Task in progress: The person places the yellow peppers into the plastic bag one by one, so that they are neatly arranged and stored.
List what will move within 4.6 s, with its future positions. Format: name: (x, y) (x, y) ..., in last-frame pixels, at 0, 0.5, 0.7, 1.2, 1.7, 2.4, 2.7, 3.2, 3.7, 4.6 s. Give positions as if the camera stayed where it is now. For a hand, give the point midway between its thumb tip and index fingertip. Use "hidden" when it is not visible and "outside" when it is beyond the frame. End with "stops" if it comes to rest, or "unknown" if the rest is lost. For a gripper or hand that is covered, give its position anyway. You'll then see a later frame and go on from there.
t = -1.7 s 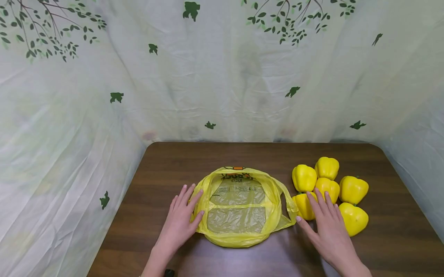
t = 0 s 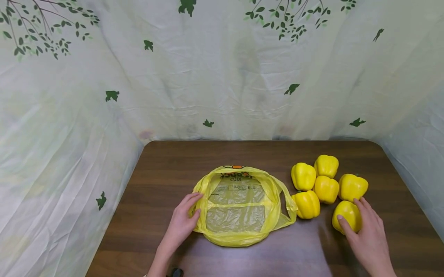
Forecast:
yellow bell pepper: (347, 218) (348, 217) (347, 218) (347, 219) (348, 218) (341, 213) (335, 210) (322, 206) (310, 204) (293, 201)
right hand: (341, 207) (347, 208) (348, 210) (347, 213) (347, 212) (339, 206) (332, 204) (318, 199) (305, 197) (287, 196)

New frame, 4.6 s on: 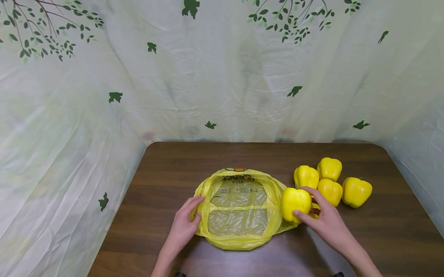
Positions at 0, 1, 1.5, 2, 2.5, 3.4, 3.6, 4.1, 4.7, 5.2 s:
yellow bell pepper: (296, 205) (277, 206) (268, 205) (263, 203) (258, 202) (249, 198) (247, 197) (242, 195) (239, 195) (234, 195)
right hand: (289, 199) (269, 200) (259, 199) (255, 196) (249, 196) (241, 191) (239, 190) (236, 188) (233, 187) (228, 187)

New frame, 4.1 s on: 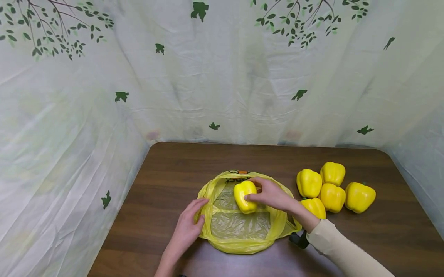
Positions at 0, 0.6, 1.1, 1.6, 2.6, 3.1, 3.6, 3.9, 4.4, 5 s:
yellow bell pepper: (246, 197) (242, 197) (237, 197) (234, 194) (229, 193) stops
right hand: (239, 190) (236, 189) (231, 189) (227, 186) (226, 185) (226, 185) (227, 185) (230, 186) (235, 188) (241, 193)

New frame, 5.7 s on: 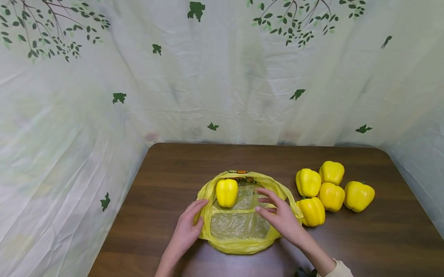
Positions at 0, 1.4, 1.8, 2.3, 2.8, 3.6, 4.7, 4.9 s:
right hand: (248, 198) (288, 209) (299, 211) (306, 208) (305, 206) stops

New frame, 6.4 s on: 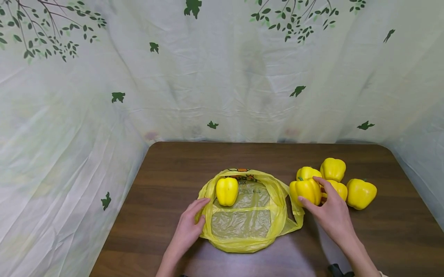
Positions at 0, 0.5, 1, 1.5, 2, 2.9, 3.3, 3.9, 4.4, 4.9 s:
yellow bell pepper: (305, 192) (292, 192) (280, 195) (271, 197) (264, 198) (256, 193) (253, 192) (251, 189) stops
right hand: (300, 187) (288, 185) (275, 188) (265, 190) (257, 192) (250, 187) (246, 186) stops

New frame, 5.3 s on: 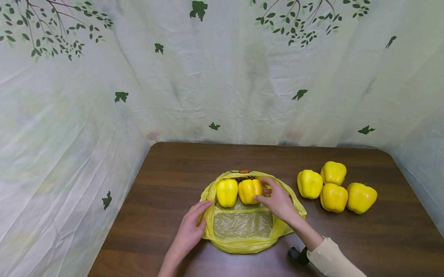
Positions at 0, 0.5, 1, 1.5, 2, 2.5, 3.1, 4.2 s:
right hand: (250, 188) (257, 191) (269, 197) (283, 201) (300, 203) (313, 206) (333, 207) (364, 190)

